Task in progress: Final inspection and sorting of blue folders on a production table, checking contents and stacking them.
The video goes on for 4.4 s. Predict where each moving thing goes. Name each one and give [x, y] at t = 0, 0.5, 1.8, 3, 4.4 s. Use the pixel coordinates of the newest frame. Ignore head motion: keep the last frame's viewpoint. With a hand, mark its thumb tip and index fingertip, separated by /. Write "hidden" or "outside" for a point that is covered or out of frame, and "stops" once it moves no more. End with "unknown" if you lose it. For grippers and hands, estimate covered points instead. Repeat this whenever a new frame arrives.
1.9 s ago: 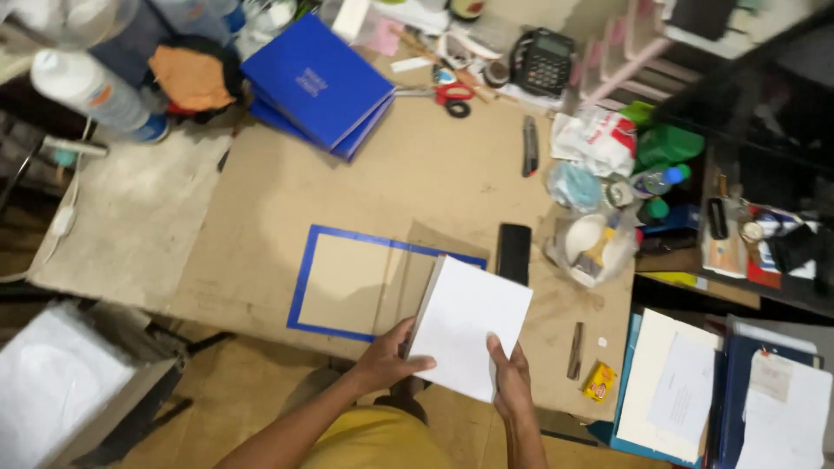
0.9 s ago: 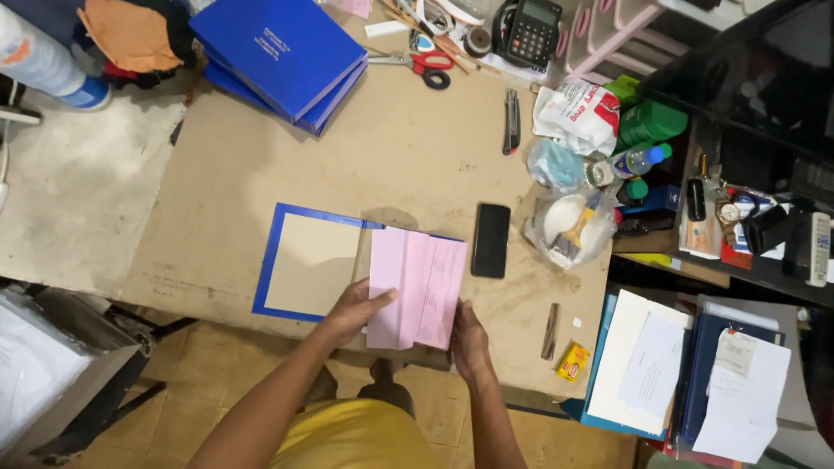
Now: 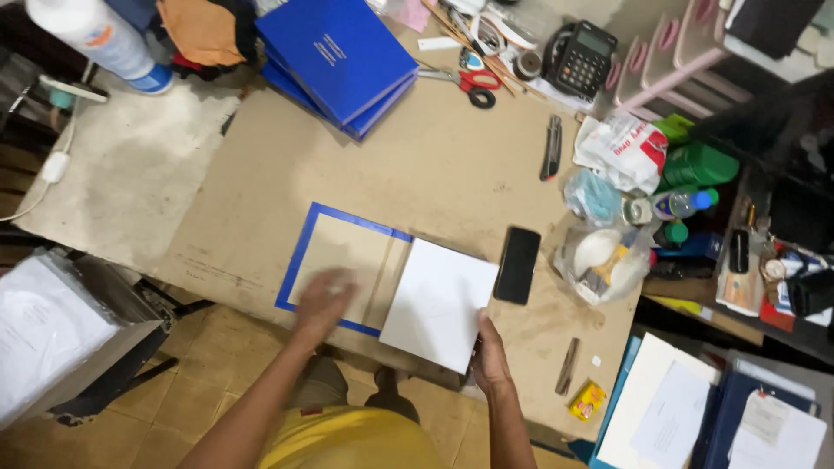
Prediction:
blue hardcover folder with gold lettering: [375, 278] [370, 278] [440, 297] [445, 302] [537, 237]
thick block of white and pink pages: [438, 304] [443, 298] hidden [510, 292] [642, 187]
left hand: [350, 284]/[343, 272] [310, 287]/[280, 266] [426, 308]/[435, 307] [374, 206]/[381, 186] [431, 133]/[511, 123]
right hand: [479, 308]/[467, 305] [465, 310]/[475, 296] [472, 308]/[472, 302] [484, 401]/[494, 370] [578, 447]/[543, 427]

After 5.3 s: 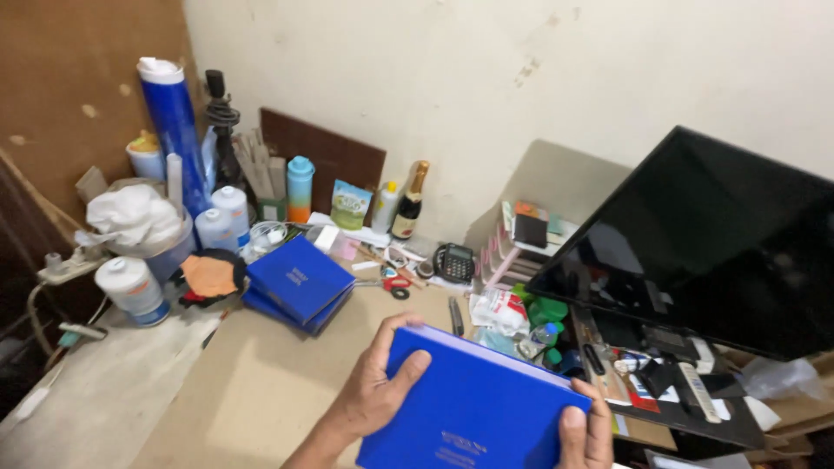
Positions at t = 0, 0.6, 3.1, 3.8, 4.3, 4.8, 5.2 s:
blue hardcover folder with gold lettering: [472, 410] outside [463, 427] [452, 439] [449, 465] outside [440, 386]
thick block of white and pink pages: [493, 356] [482, 416] hidden hidden [461, 422] [447, 431] [481, 351]
left hand: [423, 354]/[419, 323] [408, 408]/[413, 402] [392, 463]/[404, 461] [395, 411]/[379, 358] [391, 417]/[390, 406] [381, 434]/[381, 420] [372, 337]/[370, 332]
right hand: [574, 408]/[572, 384] [582, 451]/[555, 451] [504, 434]/[508, 415] [492, 454]/[496, 432] unknown

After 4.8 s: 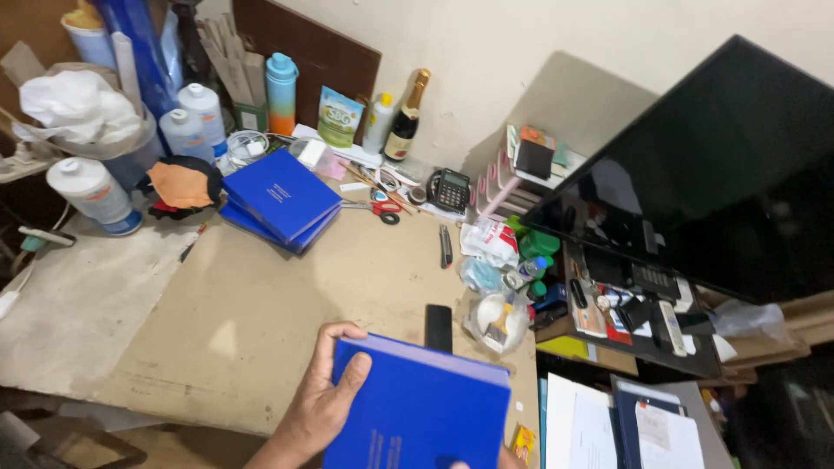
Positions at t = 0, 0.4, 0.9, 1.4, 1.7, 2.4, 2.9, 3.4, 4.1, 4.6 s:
blue hardcover folder with gold lettering: [417, 417] [426, 314] [449, 288] [503, 350] [500, 405] [479, 402] [525, 367] [482, 375] [275, 197] [273, 190]
thick block of white and pink pages: [430, 357] [473, 282] [489, 240] hidden hidden hidden hidden hidden hidden hidden
left hand: [362, 357]/[363, 343] [357, 261]/[356, 255] [373, 249]/[386, 242] [408, 312]/[394, 317] [471, 323]/[460, 314] [572, 328]/[563, 281] [486, 395]/[473, 362] [443, 381]/[440, 371] [247, 212]/[245, 212] [243, 205]/[241, 212]
right hand: [440, 448]/[436, 417] [540, 356]/[479, 323] [476, 391]/[449, 393] [603, 359]/[618, 322] [593, 369]/[581, 351] [518, 416]/[507, 397] [533, 399]/[529, 370] [496, 397]/[490, 375] [419, 404]/[417, 410] [427, 407]/[430, 405]

